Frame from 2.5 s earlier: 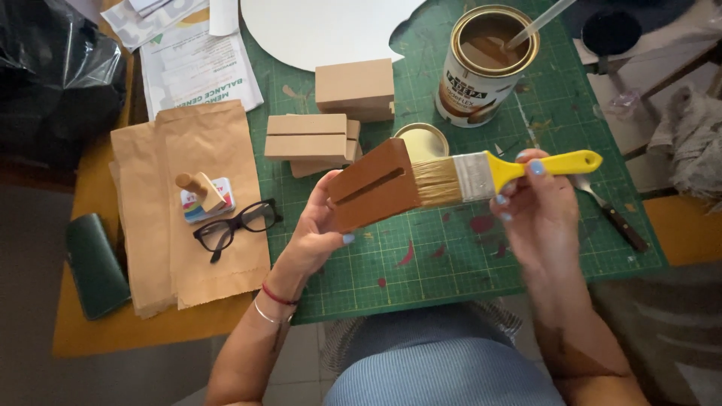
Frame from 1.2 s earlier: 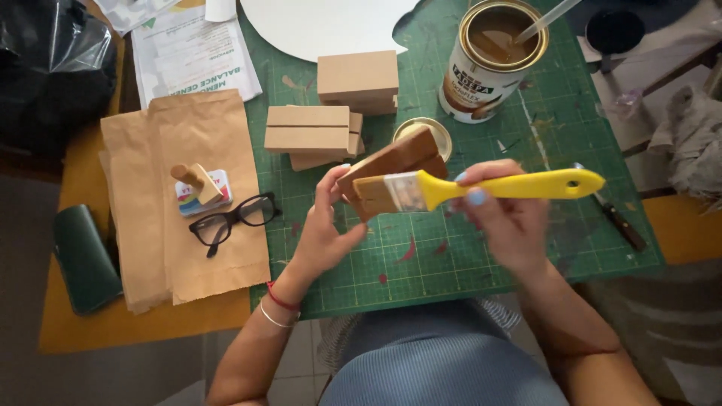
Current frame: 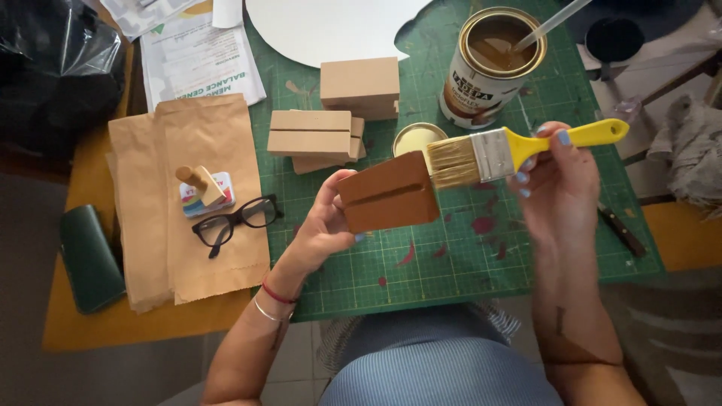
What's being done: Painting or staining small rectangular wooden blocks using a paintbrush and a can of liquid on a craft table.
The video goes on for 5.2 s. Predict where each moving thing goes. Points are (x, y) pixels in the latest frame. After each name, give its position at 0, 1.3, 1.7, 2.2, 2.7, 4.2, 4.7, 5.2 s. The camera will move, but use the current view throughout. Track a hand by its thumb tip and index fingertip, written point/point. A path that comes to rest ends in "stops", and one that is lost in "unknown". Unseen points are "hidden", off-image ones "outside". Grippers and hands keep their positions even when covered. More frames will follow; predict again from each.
brown stained wooden block: (388, 194) (373, 162) (378, 159) (386, 164) (381, 181) (410, 122) (420, 121) (431, 115)
yellow-handled paintbrush: (521, 149) (549, 166) (489, 227) (480, 228) (561, 173) (587, 144) (624, 113) (569, 17)
left hand: (360, 237)/(356, 176) (358, 221)/(343, 172) (367, 217)/(344, 173) (369, 222)/(351, 177) (369, 237)/(339, 184) (419, 145)/(395, 106) (444, 131)/(395, 111) (458, 128)/(402, 105)
right hand: (557, 135)/(539, 139) (583, 166)/(571, 161) (514, 246)/(500, 227) (503, 242)/(495, 227) (591, 182)/(587, 172) (622, 139)/(614, 138) (673, 114)/(671, 108) outside/(622, 8)

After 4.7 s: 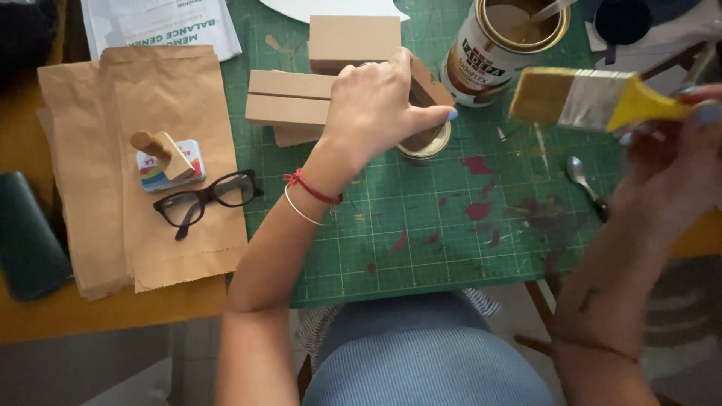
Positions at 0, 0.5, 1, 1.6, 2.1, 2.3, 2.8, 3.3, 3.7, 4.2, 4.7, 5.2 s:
brown stained wooden block: (426, 96) (439, 91) (435, 88) (437, 91) (433, 94) (434, 93) (438, 97) stops
yellow-handled paintbrush: (643, 104) outside outside outside (654, 42) (663, 48) (571, 58) (560, 57) (562, 55) (578, 57) (581, 67) (558, 74)
left hand: (453, 110)/(399, 82) (468, 108)/(408, 77) (453, 116)/(422, 58) (434, 112)/(439, 53) (425, 120)/(435, 57) (425, 120)/(433, 49) (433, 123)/(429, 16) stops
right hand: (697, 110)/(692, 102) outside outside outside (682, 28)/(683, 41) (710, 43)/(710, 50) (598, 40)/(600, 41) (581, 36)/(582, 37) (585, 35)/(585, 37) (604, 35)/(606, 35) (623, 74)/(603, 64) (574, 76)/(562, 71)

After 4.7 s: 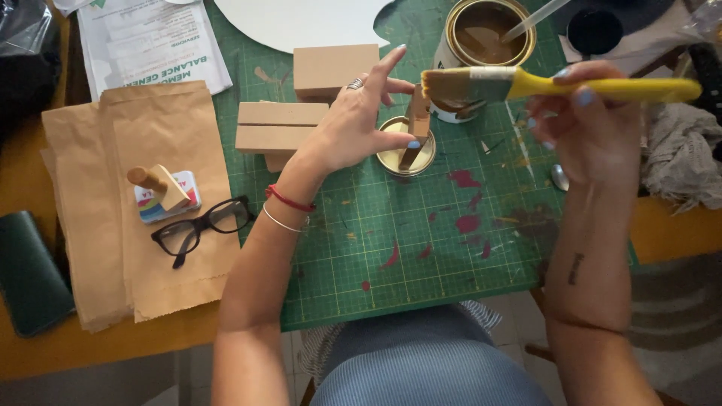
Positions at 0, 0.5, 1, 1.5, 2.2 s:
yellow-handled paintbrush: (544, 86) (525, 92) (531, 88) (535, 98) (546, 105)
right hand: (582, 91)/(564, 82) (541, 94)/(529, 89) (553, 92)/(542, 85) (557, 98)/(542, 92) (560, 106)/(546, 101)

